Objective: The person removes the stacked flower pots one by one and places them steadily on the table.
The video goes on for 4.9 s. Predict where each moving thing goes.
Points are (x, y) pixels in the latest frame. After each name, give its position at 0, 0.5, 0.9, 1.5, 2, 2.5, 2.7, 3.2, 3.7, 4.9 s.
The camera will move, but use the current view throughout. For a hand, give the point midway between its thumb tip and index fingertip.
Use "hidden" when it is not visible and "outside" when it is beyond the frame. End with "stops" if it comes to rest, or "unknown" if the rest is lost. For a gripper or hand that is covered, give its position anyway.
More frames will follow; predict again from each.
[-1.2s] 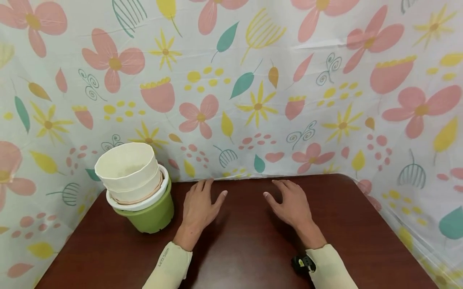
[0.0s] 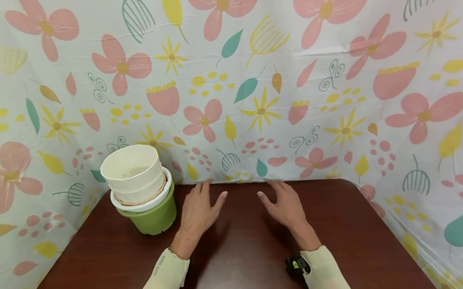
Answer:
left hand: (226, 186) (224, 187) (222, 186) (207, 187) (192, 185) (172, 185) (164, 184) (142, 181) (119, 183) (109, 191)
right hand: (270, 186) (263, 184) (257, 182) (245, 180) (233, 178) (221, 176) (218, 175) (212, 175) (206, 175) (190, 174)

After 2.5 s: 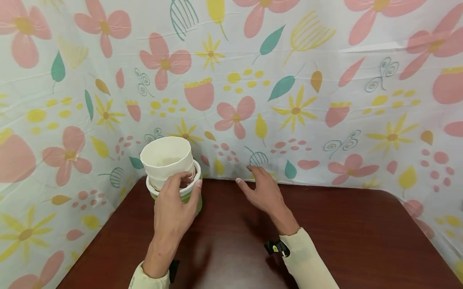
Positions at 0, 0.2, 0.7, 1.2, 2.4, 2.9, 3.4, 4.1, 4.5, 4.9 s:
left hand: (203, 179) (196, 177) (176, 172) (155, 172) (146, 178) (153, 180) (155, 181) stops
right hand: (249, 174) (246, 173) (240, 172) (234, 172) (219, 170) (213, 166) (200, 164) (189, 164) (183, 163) (179, 162)

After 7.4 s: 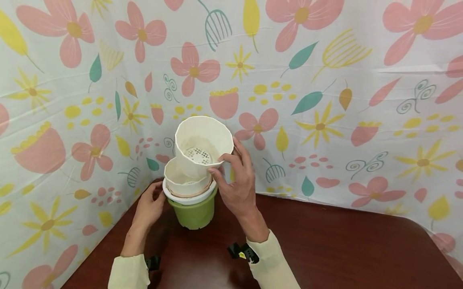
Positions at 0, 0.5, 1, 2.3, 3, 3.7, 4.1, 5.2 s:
white ribbed flower pot: (203, 147) (214, 146) (228, 147) (243, 157) (246, 167) (251, 173) (256, 178) (260, 186)
right hand: (222, 164) (232, 164) (244, 165) (260, 174) (264, 182) (268, 189) (274, 193) (277, 200)

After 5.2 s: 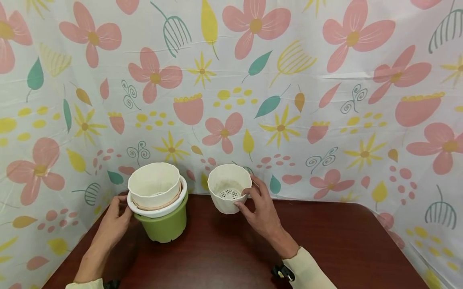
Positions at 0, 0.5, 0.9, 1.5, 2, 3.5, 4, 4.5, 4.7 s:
white ribbed flower pot: (229, 188) (229, 193) (229, 195) (230, 197) stops
right hand: (247, 200) (247, 204) (247, 204) (247, 206) (248, 205) (249, 200) (239, 195) (230, 194) (226, 194)

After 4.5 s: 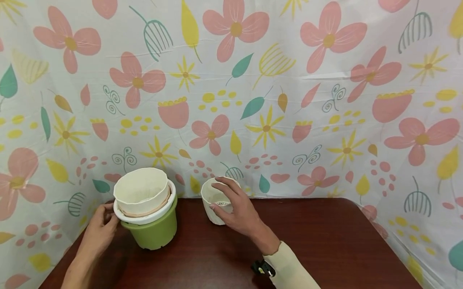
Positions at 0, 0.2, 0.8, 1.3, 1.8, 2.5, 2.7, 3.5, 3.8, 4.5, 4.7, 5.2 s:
right hand: (218, 196) (215, 196) (197, 201) (180, 205) (170, 206) (160, 204) (157, 205) (161, 202) (162, 202) (160, 203) (160, 202) (162, 199)

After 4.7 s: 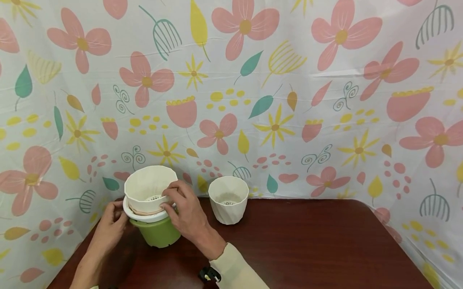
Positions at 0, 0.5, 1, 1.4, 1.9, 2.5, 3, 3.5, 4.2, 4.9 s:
white ribbed flower pot: (150, 189) (152, 185) (153, 181) (156, 179) (159, 177) (162, 175) (167, 174) (169, 175) (179, 175) (187, 172)
right hand: (168, 201) (170, 198) (173, 194) (175, 192) (178, 191) (183, 189) (187, 188) (190, 190) (201, 189) (207, 186)

